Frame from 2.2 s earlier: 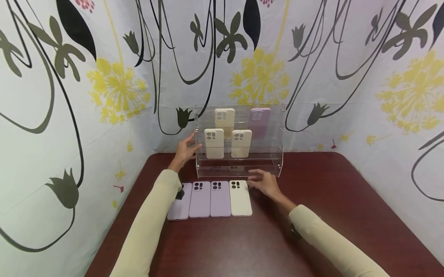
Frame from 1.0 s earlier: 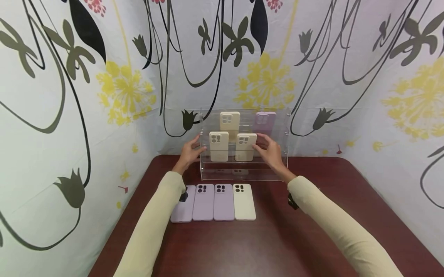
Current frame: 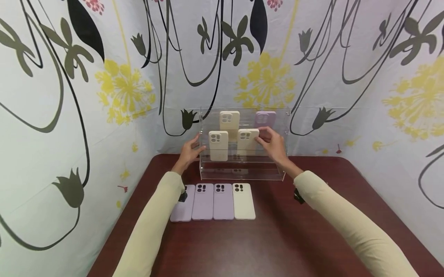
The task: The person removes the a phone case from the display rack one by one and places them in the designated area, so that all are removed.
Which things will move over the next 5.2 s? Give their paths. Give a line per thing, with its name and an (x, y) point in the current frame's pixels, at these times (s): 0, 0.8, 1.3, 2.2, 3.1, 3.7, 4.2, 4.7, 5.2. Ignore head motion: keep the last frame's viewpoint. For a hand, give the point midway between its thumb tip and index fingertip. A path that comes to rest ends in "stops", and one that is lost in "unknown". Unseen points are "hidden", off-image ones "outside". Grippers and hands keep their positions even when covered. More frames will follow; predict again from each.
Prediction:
cream phone case: (248, 142) (254, 144) (258, 162) (260, 180) (263, 197) (264, 199) stops
right hand: (260, 134) (268, 136) (270, 151) (271, 166) (273, 182) (273, 185) (274, 186) (272, 180) (256, 162)

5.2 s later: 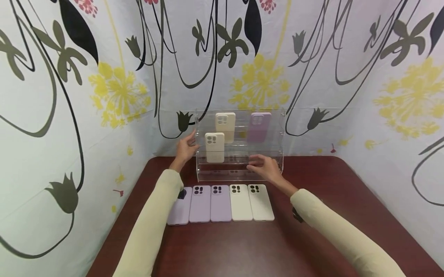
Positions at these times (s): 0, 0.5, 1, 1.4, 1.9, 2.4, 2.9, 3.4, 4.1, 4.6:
cream phone case: (215, 147) (215, 147) (215, 147) (214, 147) (218, 143) (223, 138) (234, 138) (246, 141) (263, 157) (272, 167)
right hand: (252, 163) (238, 150) (226, 140) (224, 139) (228, 136) (235, 131) (246, 131) (258, 134) (275, 145) (284, 155)

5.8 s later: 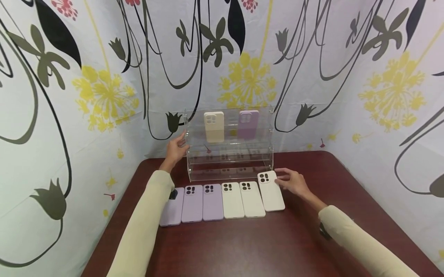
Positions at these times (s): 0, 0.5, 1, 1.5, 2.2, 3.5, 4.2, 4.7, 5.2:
lavender phone case: (248, 125) (248, 125) (248, 125) (248, 125) (248, 125) (252, 119) (263, 116) (273, 130) (281, 150)
right hand: (280, 176) (280, 182) (279, 178) (270, 150) (265, 125) (265, 112) (277, 110) (288, 119) (295, 138)

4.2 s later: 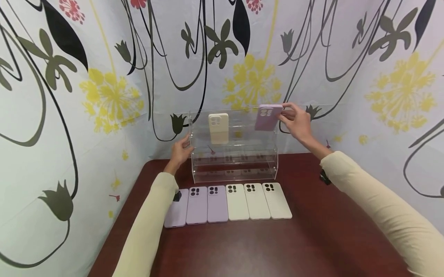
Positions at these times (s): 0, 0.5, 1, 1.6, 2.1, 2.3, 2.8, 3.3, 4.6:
lavender phone case: (268, 118) (278, 132) (286, 152) (296, 173) (297, 187) (296, 191) (296, 196) (296, 198) (297, 200)
right hand: (282, 111) (293, 120) (300, 139) (308, 159) (307, 171) (305, 174) (305, 180) (306, 184) (267, 148)

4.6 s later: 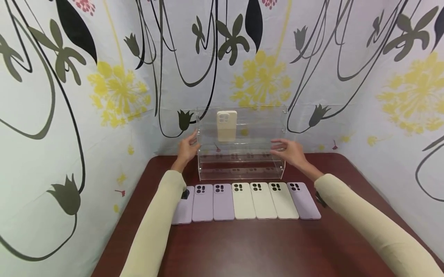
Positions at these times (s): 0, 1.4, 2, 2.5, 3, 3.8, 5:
cream phone case: (227, 125) (226, 126) (230, 118) (242, 114) (263, 127) (296, 151) (326, 186)
right hand: (275, 147) (237, 117) (242, 110) (256, 105) (276, 115) (310, 138) (337, 171)

